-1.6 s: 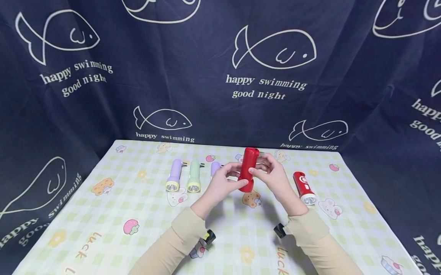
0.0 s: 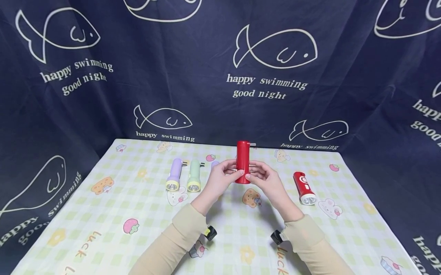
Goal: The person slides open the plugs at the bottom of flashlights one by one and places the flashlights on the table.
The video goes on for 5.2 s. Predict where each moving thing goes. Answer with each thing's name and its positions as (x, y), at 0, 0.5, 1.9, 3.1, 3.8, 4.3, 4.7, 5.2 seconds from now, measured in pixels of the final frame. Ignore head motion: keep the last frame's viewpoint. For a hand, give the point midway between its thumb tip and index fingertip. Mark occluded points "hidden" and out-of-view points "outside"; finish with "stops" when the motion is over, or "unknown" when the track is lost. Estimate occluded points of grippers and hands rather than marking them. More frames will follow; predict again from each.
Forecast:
plain red flashlight: (243, 161) (243, 163) (240, 173) stops
left hand: (246, 166) (244, 170) (243, 178) (244, 185) (245, 184) (250, 178) (262, 171) (277, 169)
right hand: (251, 169) (252, 170) (249, 180) (247, 182) (249, 182) (259, 177) (272, 168) (287, 167)

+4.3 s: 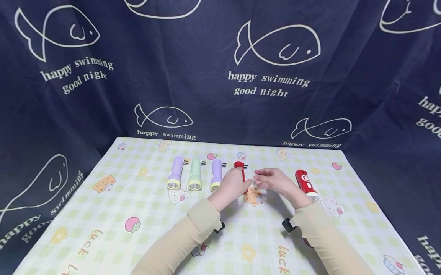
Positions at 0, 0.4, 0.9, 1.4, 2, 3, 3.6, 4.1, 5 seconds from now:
red flashlight with white logo and rim: (306, 185) (306, 185) (306, 185) (306, 187) (306, 186) (301, 186) (295, 180) (290, 176) (282, 172)
left hand: (251, 177) (263, 169) (279, 168) (287, 176) (296, 185) (299, 192) (298, 186) (295, 182) (287, 181)
right hand: (260, 176) (274, 167) (289, 166) (304, 172) (312, 178) (309, 184) (301, 177) (297, 172) (289, 167)

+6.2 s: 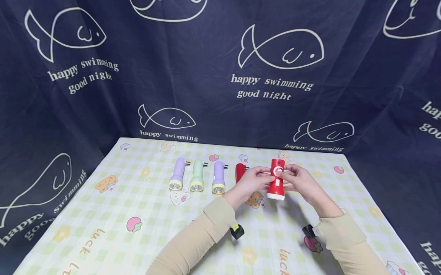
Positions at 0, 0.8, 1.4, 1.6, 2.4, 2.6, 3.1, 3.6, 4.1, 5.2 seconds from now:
red flashlight with white logo and rim: (277, 179) (268, 183) (262, 185) (262, 185) (261, 185) (260, 185) (260, 181) stops
left hand: (279, 174) (271, 166) (268, 168) (267, 170) (266, 172) (265, 172) (263, 167) (264, 168) (264, 169) (266, 171)
right hand: (284, 172) (274, 174) (271, 171) (270, 171) (268, 172) (268, 172) (267, 174) stops

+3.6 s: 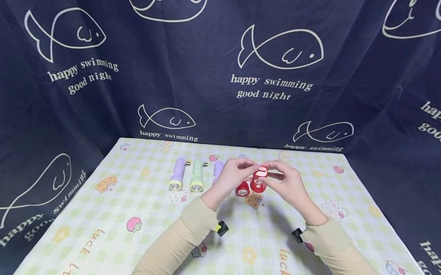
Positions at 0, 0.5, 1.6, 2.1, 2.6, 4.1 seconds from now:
red flashlight with white logo and rim: (259, 180) (261, 181) (260, 181) (260, 182) (263, 180) (269, 180)
right hand: (266, 174) (267, 174) (266, 175) (265, 176) (269, 173) (279, 162)

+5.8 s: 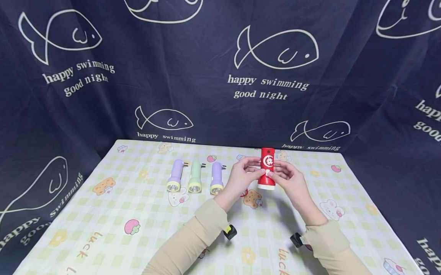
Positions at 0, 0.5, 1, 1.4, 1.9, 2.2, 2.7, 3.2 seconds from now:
red flashlight with white logo and rim: (267, 168) (270, 164) (268, 166) (265, 170) (265, 172) (265, 175) (264, 179) (264, 181)
left hand: (268, 165) (271, 171) (269, 172) (268, 174) (268, 176) (268, 177) (268, 184) (268, 187)
right hand: (276, 168) (278, 165) (275, 167) (273, 171) (274, 174) (274, 176) (272, 179) (271, 181)

